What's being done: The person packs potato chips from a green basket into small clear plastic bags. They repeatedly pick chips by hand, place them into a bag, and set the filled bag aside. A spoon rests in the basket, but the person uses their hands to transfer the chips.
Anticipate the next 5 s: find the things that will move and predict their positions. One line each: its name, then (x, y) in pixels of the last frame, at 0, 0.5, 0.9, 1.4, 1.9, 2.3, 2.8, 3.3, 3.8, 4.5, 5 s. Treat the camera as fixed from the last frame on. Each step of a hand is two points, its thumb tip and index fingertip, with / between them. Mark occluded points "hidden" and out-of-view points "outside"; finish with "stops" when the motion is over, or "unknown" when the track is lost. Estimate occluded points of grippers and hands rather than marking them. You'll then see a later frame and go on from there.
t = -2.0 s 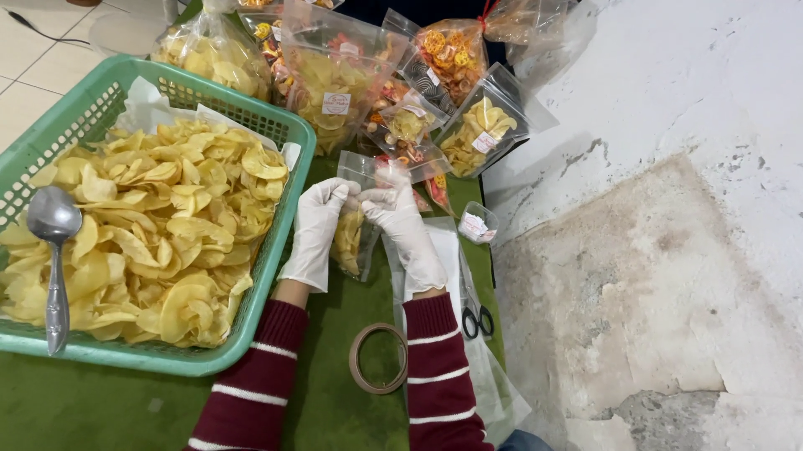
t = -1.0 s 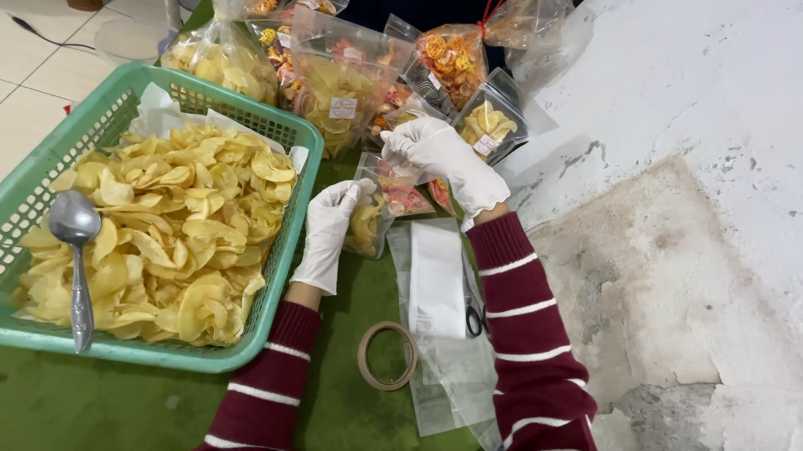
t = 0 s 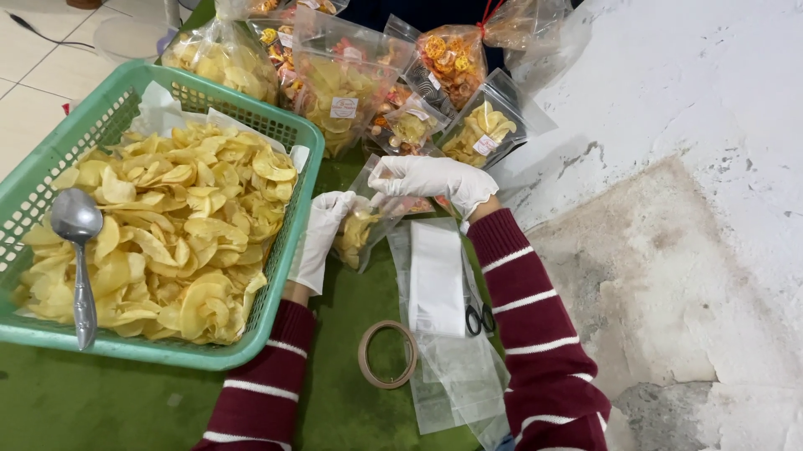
small clear plastic bag of potato chips: (364, 219) (364, 228) (365, 232) (366, 237) (365, 237) (365, 234) (367, 232) (365, 233) (363, 235) stops
left hand: (360, 194)/(363, 198) (368, 199)/(369, 202) (371, 196)/(372, 201) (373, 202)/(372, 206) (367, 205)/(366, 209) (363, 198)/(362, 204) (366, 198)/(366, 205) (367, 205)/(365, 211) (381, 231)/(379, 202) (378, 212)/(385, 201) (376, 220)/(380, 203)
right hand: (362, 197)/(368, 198) (384, 212)/(384, 207) (380, 223)/(378, 221) (377, 230)/(381, 230) (381, 226)/(380, 233) (375, 201)/(376, 217) (375, 203)/(376, 217) (382, 229)/(375, 227) (369, 216)/(369, 210) (386, 225)/(390, 224) (381, 231)/(380, 228)

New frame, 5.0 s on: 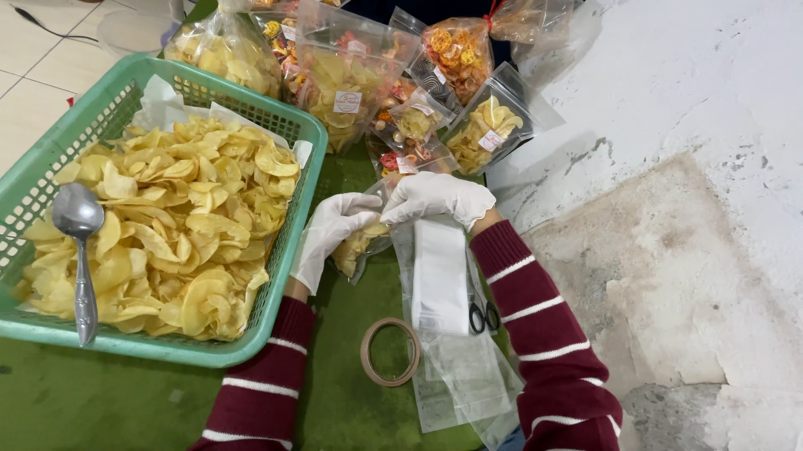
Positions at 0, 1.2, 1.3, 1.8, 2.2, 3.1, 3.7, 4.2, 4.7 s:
small clear plastic bag of potato chips: (365, 236) (367, 241) (367, 235) (369, 230) (365, 230) (400, 172) (403, 206) (378, 255) (370, 265)
left hand: (379, 217)/(384, 200) (381, 228)/(379, 209) (369, 204)/(373, 207) (374, 196)/(383, 200) (362, 204)/(368, 206) (340, 180)/(339, 150) (342, 177)/(352, 155) (354, 189)/(385, 165) (376, 260)/(419, 190)
right hand: (384, 228)/(384, 225) (383, 233)/(383, 208) (383, 228)/(382, 205) (383, 215)/(378, 199) (382, 213)/(379, 200) (405, 164)/(413, 149) (418, 180)/(420, 169) (401, 246)/(394, 235) (385, 295)/(368, 258)

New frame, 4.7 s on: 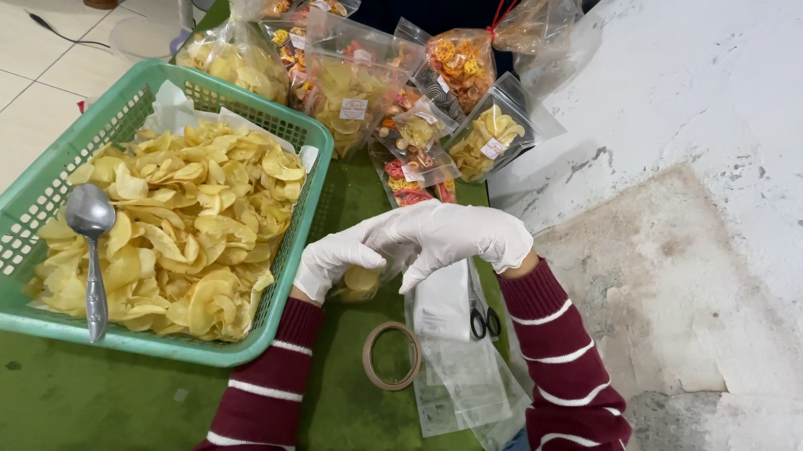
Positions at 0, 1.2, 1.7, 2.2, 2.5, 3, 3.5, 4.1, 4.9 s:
small clear plastic bag of potato chips: (373, 269) (383, 260) (381, 264) (372, 253) (368, 252) (393, 209) (391, 208) (391, 197) (378, 197)
left hand: (379, 264)/(422, 196) (419, 266)/(439, 220) (426, 270)/(441, 245) (394, 240)/(396, 172) (378, 226)/(345, 170) (369, 178)/(375, 161) (377, 191)/(373, 190) (357, 171)/(367, 161) (396, 210)/(335, 166)
right hand: (387, 299)/(371, 262) (495, 181)/(470, 149) (477, 169)/(430, 152) (426, 171)/(434, 163) (394, 205)/(397, 197) (434, 183)/(433, 186) (423, 191)/(417, 194) (431, 182)/(428, 187) (403, 186)/(398, 195)

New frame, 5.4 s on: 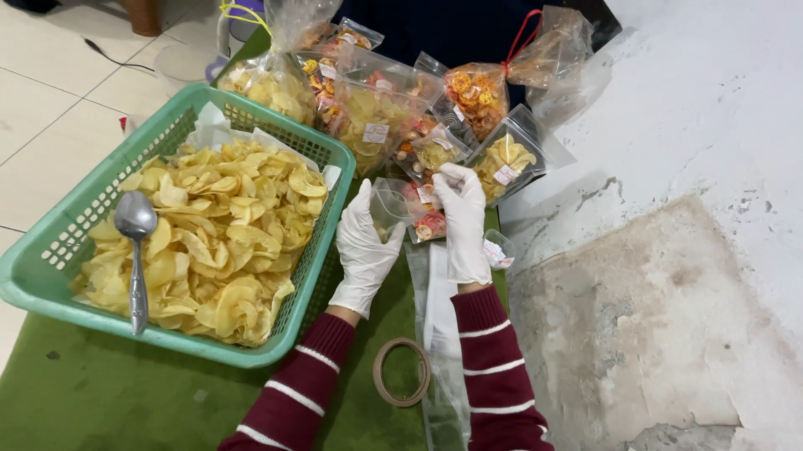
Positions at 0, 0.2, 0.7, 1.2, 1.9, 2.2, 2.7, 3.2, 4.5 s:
small clear plastic bag of potato chips: (394, 209) (381, 211) (371, 212) (395, 223) (380, 239) (373, 233) (376, 229) (378, 237) (385, 209)
left hand: (401, 223)/(364, 176) (396, 228)/(357, 185) (381, 234)/(364, 222) (409, 241)/(373, 207) (296, 117)/(294, 100) (242, 244)/(233, 221) (289, 182)/(291, 164) (391, 161)/(399, 151) (377, 185)/(376, 179)
right hand: (437, 176)/(446, 168) (370, 154)/(382, 142) (357, 151)/(351, 137) (430, 230)/(392, 158) (424, 220)/(381, 184) (421, 222)/(380, 176) (416, 214)/(368, 172) (431, 216)/(380, 172) (393, 183)/(394, 188)

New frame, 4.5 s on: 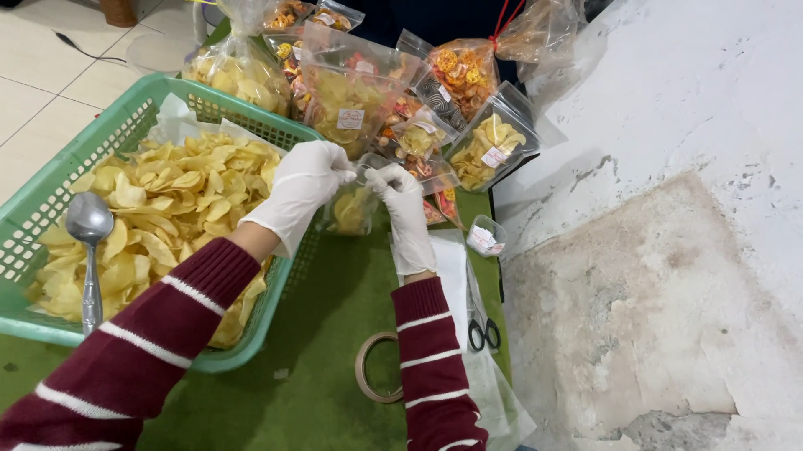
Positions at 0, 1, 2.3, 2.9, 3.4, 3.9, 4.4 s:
small pinch of yellow potato chips: hidden hidden (376, 123) (288, 112) (366, 138) (367, 157) (361, 172)
left hand: (350, 175)/(349, 169) (212, 193)/(228, 167) (369, 116)/(362, 112) (279, 104)/(281, 94) (362, 127)/(358, 116) (362, 147)/(359, 141) (354, 157)/(346, 155)
right hand: (362, 173)/(364, 178) (370, 185)/(369, 180) stops

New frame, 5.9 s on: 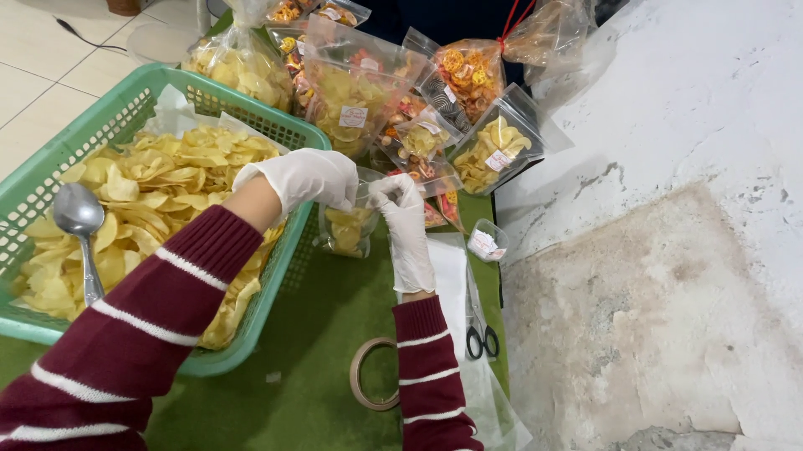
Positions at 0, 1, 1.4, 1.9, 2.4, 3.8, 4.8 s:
small clear plastic bag of potato chips: (350, 218) (364, 205) (362, 192) (381, 184) (390, 161) (369, 222) (355, 231)
left hand: (348, 208)/(352, 203) (363, 174)/(363, 175) (353, 152)/(345, 103) (348, 208)/(346, 196) (351, 182)/(346, 179) (377, 200)/(380, 196) (386, 204)/(382, 203)
right hand: (366, 192)/(375, 186) (385, 184)/(392, 188) (388, 180)/(391, 187) (412, 182)/(420, 188) (383, 186)/(397, 184) (426, 211)/(407, 153) (381, 219)/(408, 156)

